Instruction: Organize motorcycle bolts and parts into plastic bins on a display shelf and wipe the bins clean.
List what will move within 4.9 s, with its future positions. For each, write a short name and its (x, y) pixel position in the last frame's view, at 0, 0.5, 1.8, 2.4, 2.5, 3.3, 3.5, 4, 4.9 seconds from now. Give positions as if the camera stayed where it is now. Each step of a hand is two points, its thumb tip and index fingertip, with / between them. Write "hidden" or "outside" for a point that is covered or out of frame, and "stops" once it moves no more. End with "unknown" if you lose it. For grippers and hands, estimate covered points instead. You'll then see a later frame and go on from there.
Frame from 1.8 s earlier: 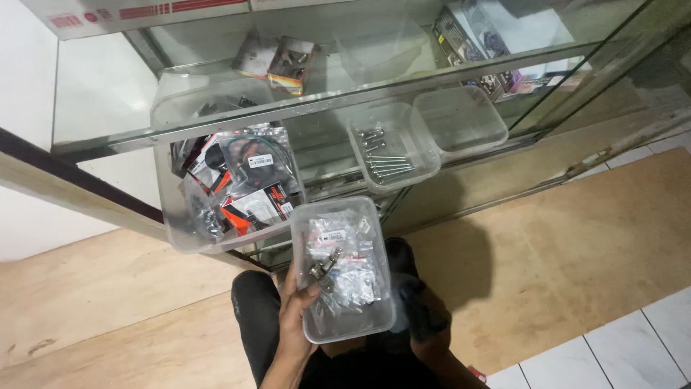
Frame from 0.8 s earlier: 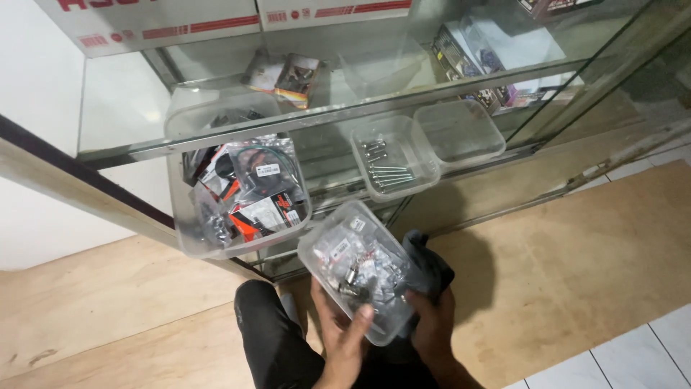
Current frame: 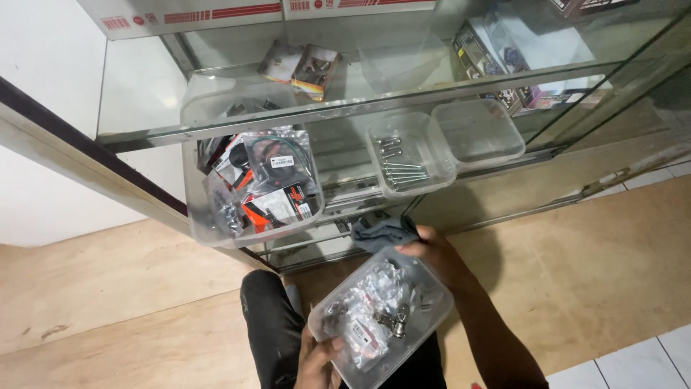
clear bin of bagged small parts: (381, 319) (381, 321) (355, 270) (354, 271) (360, 271) (350, 269) (352, 271) (370, 277) (369, 307)
dark grey cloth with yellow tag: (384, 233) (399, 238) (438, 275) (427, 326) (442, 304) (426, 318) (430, 280) (444, 288) (406, 226)
left hand: (337, 343)/(334, 308) (339, 346)/(339, 302) (347, 324)/(322, 272) (354, 328)/(319, 277) (359, 325)/(323, 277) (345, 327)/(315, 276) (346, 326)/(318, 278) (358, 333)/(332, 283) (331, 346)/(333, 301)
right hand: (409, 253)/(402, 247) (416, 254)/(411, 248) (440, 286)/(443, 263) (433, 337)/(434, 310) (445, 310)/(443, 286) (428, 343)/(431, 328) (434, 301)/(442, 281) (451, 308)/(454, 276) (419, 210)/(398, 226)

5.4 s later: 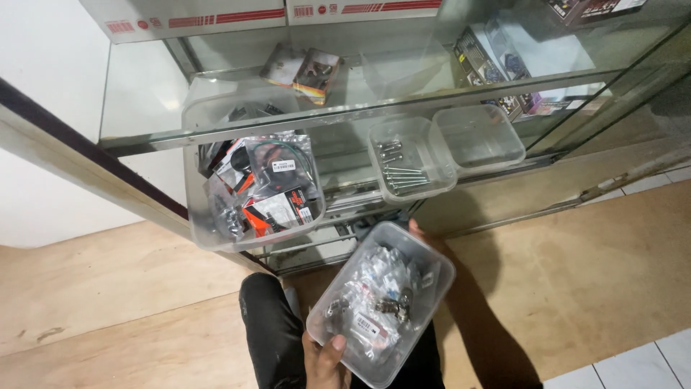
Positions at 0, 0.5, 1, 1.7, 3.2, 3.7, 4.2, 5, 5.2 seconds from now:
clear bin of bagged small parts: (380, 305) (370, 258) (372, 238) (376, 245) (390, 242) (352, 183) (348, 154) stops
clear bin of long bolts: (411, 160) (411, 160) (411, 160) (411, 160) (431, 189) (433, 205) (431, 222) (365, 285) (365, 302)
dark grey cloth with yellow tag: (376, 227) (400, 336) (405, 294) (413, 213) (467, 249) (470, 267) (466, 287) (416, 366) (470, 275)
left hand: (341, 334)/(341, 296) (358, 311)/(343, 287) (372, 288)/(338, 262) (361, 296)/(340, 273) (392, 281)/(356, 252) (363, 227)/(328, 217) (339, 207)/(340, 216) (332, 307)/(317, 257) (326, 319)/(318, 263)
right hand: (405, 224)/(385, 244) (409, 249)/(388, 258) (411, 252)/(388, 249) (403, 215)/(416, 183) (438, 248)/(453, 231) (443, 268)/(456, 250) (439, 289)/(452, 269) (441, 380)/(448, 352) (506, 268)/(498, 250)

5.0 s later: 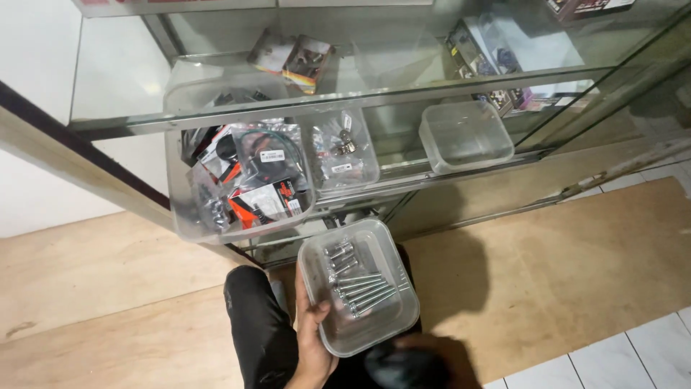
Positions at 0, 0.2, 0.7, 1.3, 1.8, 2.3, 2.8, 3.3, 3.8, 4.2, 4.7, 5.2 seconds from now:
clear bin of long bolts: (357, 286) (357, 302) (337, 297) (355, 324) (375, 339) (370, 328) (346, 300) (349, 277) (375, 304) (362, 304) (340, 291) (343, 289)
dark grey cloth with yellow tag: (405, 366) (460, 275) (405, 294) (387, 248) (343, 261) (372, 251) (408, 275) (409, 285) (378, 230) (382, 234) (400, 316) (386, 342)
left hand: (323, 309)/(307, 257) (317, 321)/(309, 264) (295, 317)/(290, 264) (307, 340)/(306, 274) (329, 359)/(320, 278) (324, 343)/(320, 271) (303, 319)/(302, 257) (330, 311)/(285, 263) (329, 310)/(322, 259) (321, 313)/(311, 265) (304, 309)/(290, 263) (308, 310)/(288, 268)
right hand: (430, 379)/(437, 351) (495, 269)/(487, 251) (418, 331)/(405, 288) (408, 256)/(390, 235) (370, 258)/(351, 255) (391, 249)/(369, 247) (406, 277)/(387, 255) (396, 297)/(389, 272) (421, 260)/(409, 245) (415, 260)/(401, 257) (413, 276)/(401, 286) (414, 280)/(390, 275)

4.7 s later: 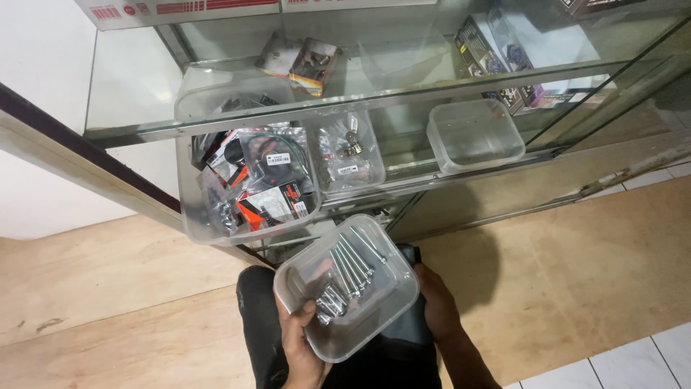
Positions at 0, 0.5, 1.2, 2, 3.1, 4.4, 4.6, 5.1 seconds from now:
clear bin of long bolts: (347, 287) (350, 286) (342, 281) (361, 292) (366, 287) (366, 291) (363, 290) (353, 291)
dark grey cloth with yellow tag: (408, 313) (394, 340) (415, 331) (375, 330) (354, 271) (398, 255) (400, 250) (412, 263)
left hand: (310, 304)/(297, 260) (314, 306)/(295, 265) (311, 307)/(289, 263) (332, 306)/(305, 266) (337, 303)/(310, 266) (328, 299)/(314, 264) (327, 297)/(311, 263) (313, 294)/(305, 258)
right hand: (421, 274)/(409, 284) (422, 277)/(398, 273) (417, 324)/(414, 319) (380, 356)/(384, 326) (358, 266)/(363, 243) (403, 272)/(375, 255) (385, 288)/(368, 275) (419, 284)/(392, 274)

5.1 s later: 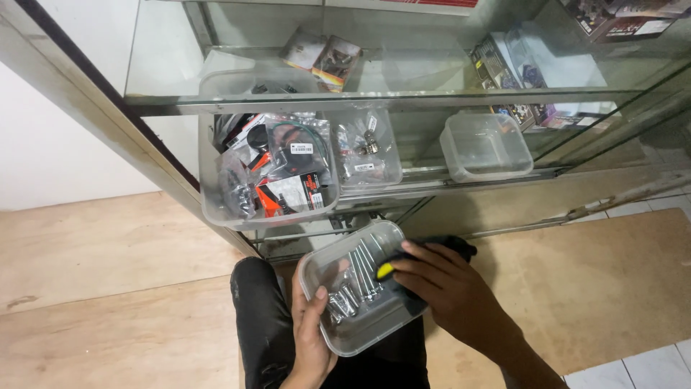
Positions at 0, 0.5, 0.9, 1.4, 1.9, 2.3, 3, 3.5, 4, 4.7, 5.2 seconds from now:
clear bin of long bolts: (360, 287) (361, 289) (353, 284) (352, 276) (350, 271) (367, 280) (370, 297) (354, 279) (347, 275) stops
dark grey cloth with yellow tag: (421, 265) (418, 253) (418, 287) (386, 314) (382, 337) (413, 308) (428, 273) (407, 269) (397, 299) (440, 291) (389, 317)
left hand: (322, 287)/(313, 253) (320, 288)/(313, 254) (314, 284)/(307, 252) (313, 285)/(297, 250) (314, 283)/(295, 248) (293, 307)/(311, 273) (345, 309)/(327, 259) (339, 297)/(307, 256) (330, 297)/(306, 258) (327, 298)/(302, 258) (326, 299)/(299, 258)
right hand: (426, 285)/(401, 274) (444, 261)/(415, 250) (432, 311)/(415, 288) (381, 349)/(368, 321) (396, 335)/(401, 286) (403, 287)/(413, 293) (430, 266)/(433, 254) (415, 289)/(418, 264) (391, 321)/(393, 316) (453, 305)/(456, 284) (390, 337)/(389, 333)

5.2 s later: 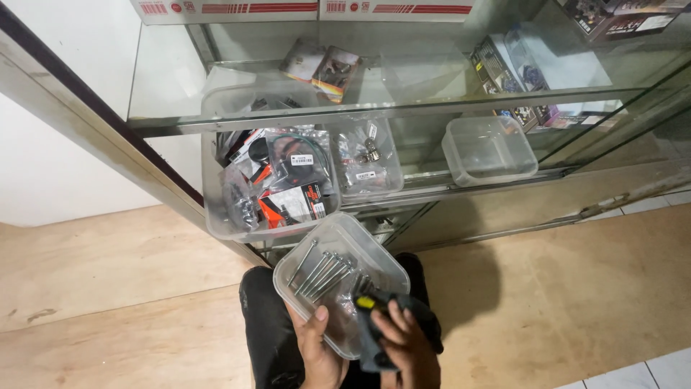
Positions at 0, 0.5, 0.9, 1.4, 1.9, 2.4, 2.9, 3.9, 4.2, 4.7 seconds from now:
clear bin of long bolts: (341, 285) (345, 292) (356, 299) (369, 308) (376, 307) (387, 320) (386, 322) (377, 312) (359, 301) (381, 304)
dark grey cloth with yellow tag: (391, 324) (403, 308) (416, 289) (391, 239) (380, 248) (374, 244) (390, 242) (423, 269) (407, 347) (432, 269)
left hand: (322, 310)/(296, 269) (319, 310)/(304, 267) (329, 315)/(316, 266) (339, 313)/(329, 271) (344, 312)/(335, 275) (362, 319)/(353, 279) (355, 323)/(353, 279) (345, 314)/(334, 269) (328, 310)/(319, 268) (313, 332)/(328, 286)

